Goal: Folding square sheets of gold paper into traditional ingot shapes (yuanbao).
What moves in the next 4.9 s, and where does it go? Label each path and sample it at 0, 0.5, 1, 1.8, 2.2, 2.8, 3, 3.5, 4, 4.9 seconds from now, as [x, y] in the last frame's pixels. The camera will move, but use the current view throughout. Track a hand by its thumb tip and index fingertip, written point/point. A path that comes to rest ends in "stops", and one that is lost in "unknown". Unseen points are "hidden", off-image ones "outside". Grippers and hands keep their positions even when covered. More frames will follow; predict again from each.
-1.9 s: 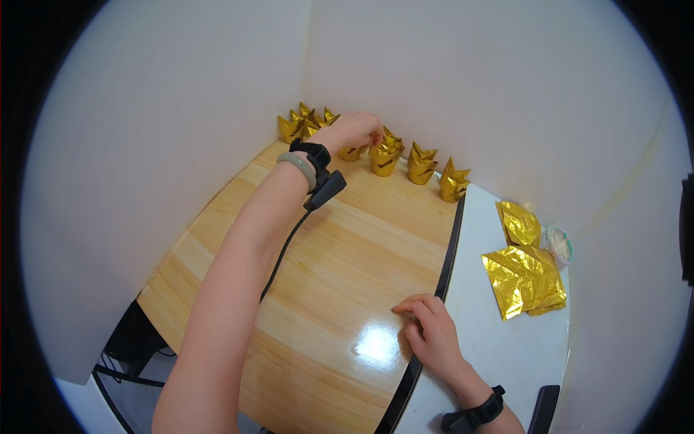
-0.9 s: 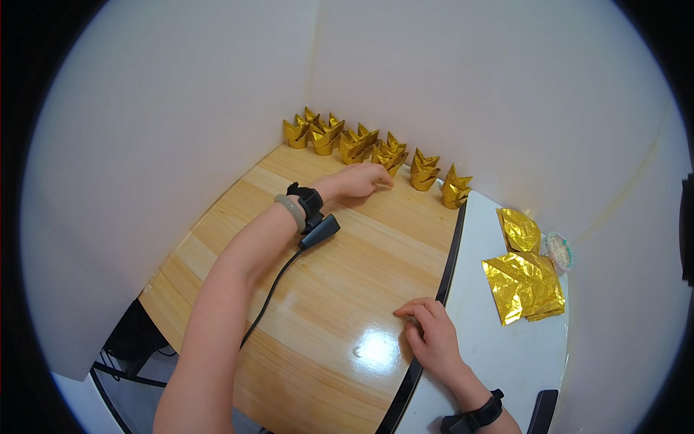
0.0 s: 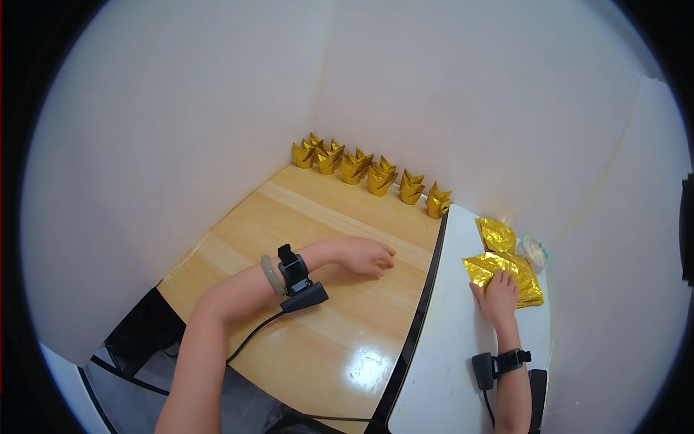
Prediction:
square gold foil paper sheet: [493, 271] [495, 267] [398, 290] [383, 290] [374, 301] [378, 296] [376, 294] [372, 291] [372, 296] [369, 302]
left hand: [378, 275]/[390, 266] [380, 289]/[389, 276] [387, 279]/[395, 269] [359, 315]/[377, 268] [345, 313]/[364, 288] [353, 290]/[357, 276] [350, 287]/[356, 267] [356, 331]/[388, 296] [349, 314]/[375, 306] [365, 307]/[361, 296]
right hand: [480, 280]/[499, 268] [494, 280]/[494, 280] [432, 289]/[439, 268] [412, 318]/[412, 287] [408, 322]/[408, 296] [413, 300]/[421, 271] [409, 304]/[423, 266] [379, 331]/[393, 286] [403, 316]/[400, 293] [392, 313]/[391, 286]

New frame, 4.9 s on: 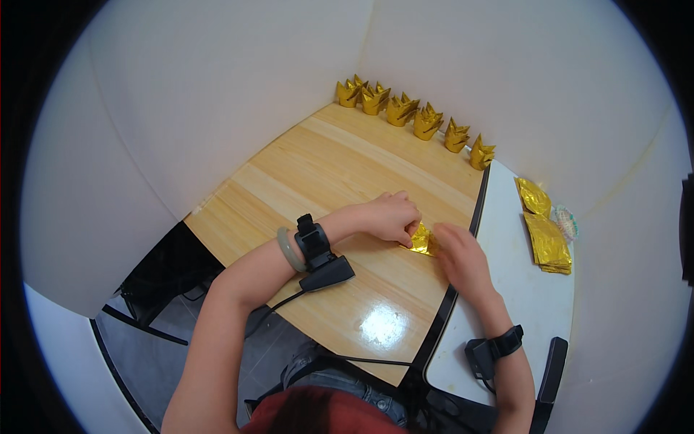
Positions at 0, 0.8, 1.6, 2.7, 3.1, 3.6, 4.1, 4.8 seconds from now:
square gold foil paper sheet: [421, 239] [416, 230] [402, 249] [429, 232] [411, 241] [421, 241] [413, 254] [418, 247]
left hand: [408, 248]/[404, 237] [399, 239]/[401, 230] [398, 246]/[410, 237] [411, 229]/[410, 218] [402, 242]/[419, 230] [395, 245]/[417, 225] [394, 263]/[415, 240] [401, 260]/[404, 246]
right hand: [436, 256]/[438, 228] [398, 312]/[422, 258] [430, 269]/[428, 254] [454, 242]/[455, 238] [430, 264]/[432, 240] [434, 282]/[461, 238] [435, 278]/[438, 259] [433, 266]/[435, 253]

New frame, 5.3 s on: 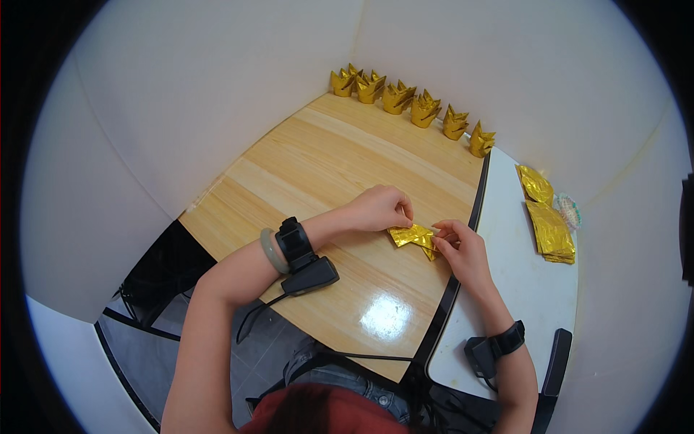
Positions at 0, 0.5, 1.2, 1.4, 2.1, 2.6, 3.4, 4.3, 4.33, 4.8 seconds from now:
square gold foil paper sheet: [415, 238] [410, 242] [427, 249] [413, 260] [415, 254] [419, 251] [411, 246] [409, 244] stops
left hand: [409, 227]/[406, 223] [407, 236]/[411, 234] [412, 242]/[410, 235] [412, 241]/[408, 231] [407, 256]/[411, 241] [396, 267]/[419, 244] [411, 238]/[407, 233] [401, 235]/[409, 232] stops
right hand: [437, 240]/[438, 228] [409, 277]/[422, 230] [452, 273]/[454, 252] [437, 283]/[433, 263] [432, 274]/[426, 267] [426, 268]/[431, 258] [430, 252]/[432, 237] [436, 255]/[432, 244] [436, 255]/[433, 245] [430, 259]/[427, 249]

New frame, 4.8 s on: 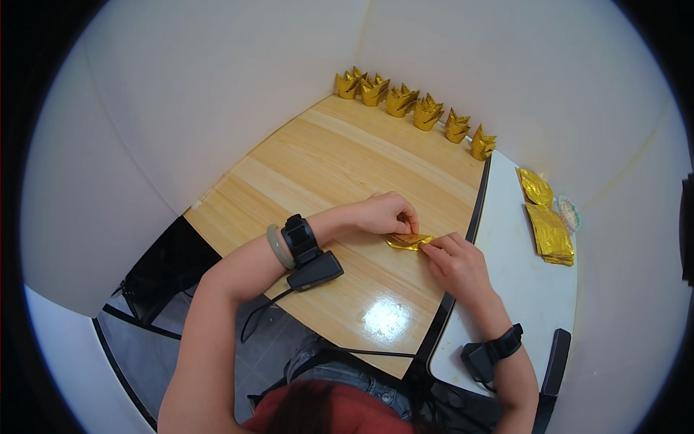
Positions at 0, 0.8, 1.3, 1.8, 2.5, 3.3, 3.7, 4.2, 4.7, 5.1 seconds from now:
square gold foil paper sheet: [410, 241] [413, 249] [436, 221] [426, 246] [433, 245] [421, 242] [423, 242] [431, 232] stops
left hand: [407, 233]/[412, 231] [420, 241]/[425, 232] [425, 220]/[426, 211] [413, 245]/[418, 241] [412, 248]/[425, 242] [409, 244]/[422, 233] [415, 244]/[427, 233] [429, 237]/[430, 232] [431, 224]/[430, 214] [428, 226]/[426, 219]
right hand: [433, 258]/[430, 248] [433, 245]/[442, 227] [448, 237]/[447, 227] [447, 249]/[441, 242] [453, 243]/[465, 221] [437, 254]/[438, 246] [436, 244]/[445, 230] [444, 234]/[442, 239] stops

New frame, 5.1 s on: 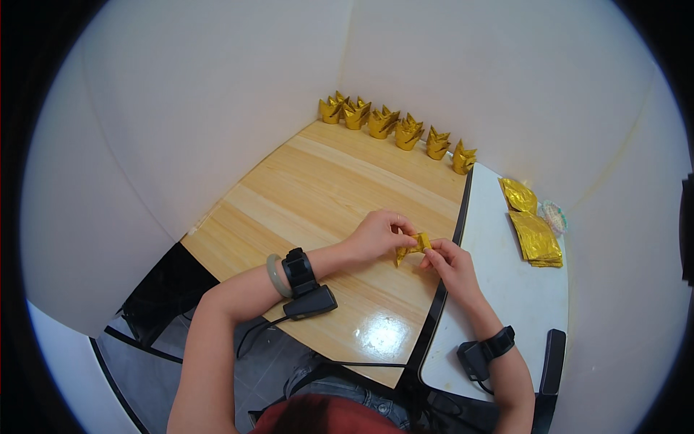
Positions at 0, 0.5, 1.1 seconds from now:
left hand: [414, 243]/[412, 236] [417, 237]/[420, 232] [420, 236]/[426, 238]

